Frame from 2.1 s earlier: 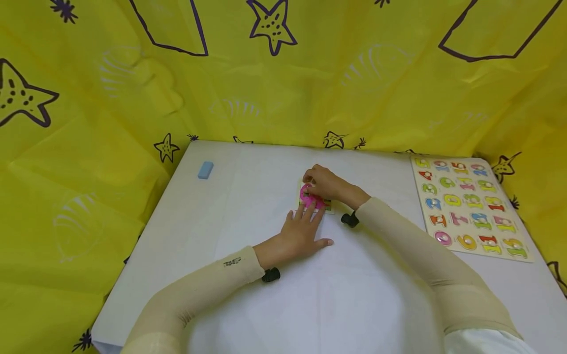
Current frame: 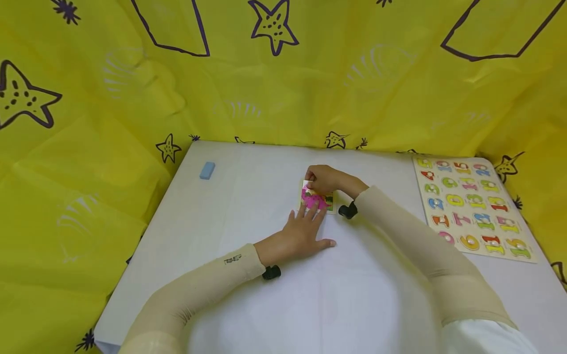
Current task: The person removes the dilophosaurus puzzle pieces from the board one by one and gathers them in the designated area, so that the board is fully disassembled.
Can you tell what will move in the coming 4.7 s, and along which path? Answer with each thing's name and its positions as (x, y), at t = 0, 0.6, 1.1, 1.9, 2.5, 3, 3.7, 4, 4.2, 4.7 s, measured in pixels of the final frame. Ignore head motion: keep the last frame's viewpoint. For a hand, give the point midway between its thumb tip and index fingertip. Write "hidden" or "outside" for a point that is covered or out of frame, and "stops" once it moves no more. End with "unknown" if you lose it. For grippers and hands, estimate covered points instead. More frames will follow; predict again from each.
puzzle piece with pink dinosaur head: (307, 185) (308, 185) (313, 182) (356, 185) (356, 185) (357, 186) hidden hidden hidden hidden
right hand: (312, 184) (312, 184) (320, 177) (362, 180) (361, 182) (361, 182) (336, 182) (325, 185) stops

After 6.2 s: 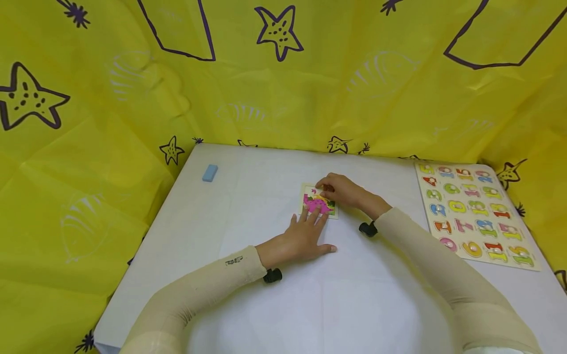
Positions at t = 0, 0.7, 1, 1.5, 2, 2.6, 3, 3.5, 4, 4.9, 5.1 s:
pale puzzle piece with pink tip: (317, 192) (317, 192) (317, 192) (317, 192) (318, 189) (318, 190) (319, 188) (350, 175) (383, 191) stops
right hand: (323, 192) (323, 190) (323, 190) (323, 190) (324, 189) (327, 188) (328, 186) (359, 174) (391, 187) (388, 188) (383, 183)

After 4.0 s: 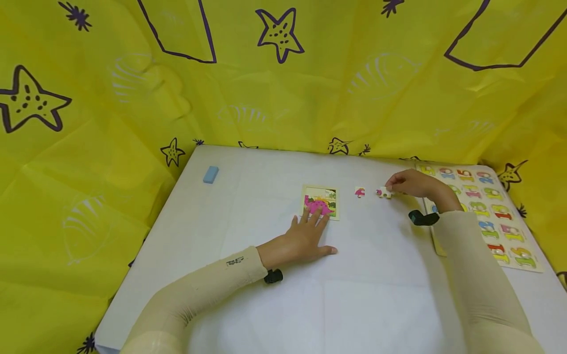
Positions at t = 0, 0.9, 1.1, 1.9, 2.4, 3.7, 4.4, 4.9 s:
right hand: (392, 189) (389, 190) (384, 185) (338, 194) (336, 195) (335, 194) (335, 193) (341, 187)

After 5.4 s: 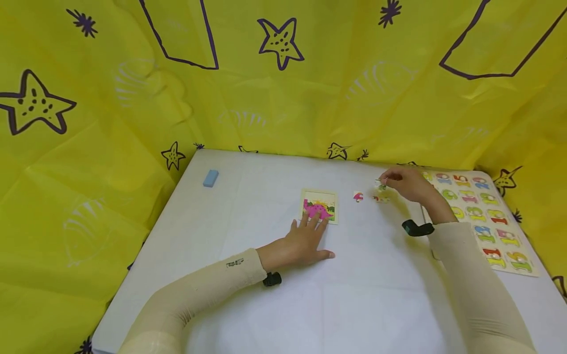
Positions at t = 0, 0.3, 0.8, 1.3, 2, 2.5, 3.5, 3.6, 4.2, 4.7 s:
puzzle piece with green foliage: (382, 185) (401, 197) stops
puzzle piece with pink dinosaur neck: (308, 205) (308, 205) (308, 205) (308, 205) (308, 205) (308, 205) (308, 204) (307, 204) (308, 203) (327, 189)
right hand: (386, 181) (409, 192) (410, 198) (410, 197) (362, 190) (323, 203) (317, 202) (316, 202) (315, 201) (334, 189)

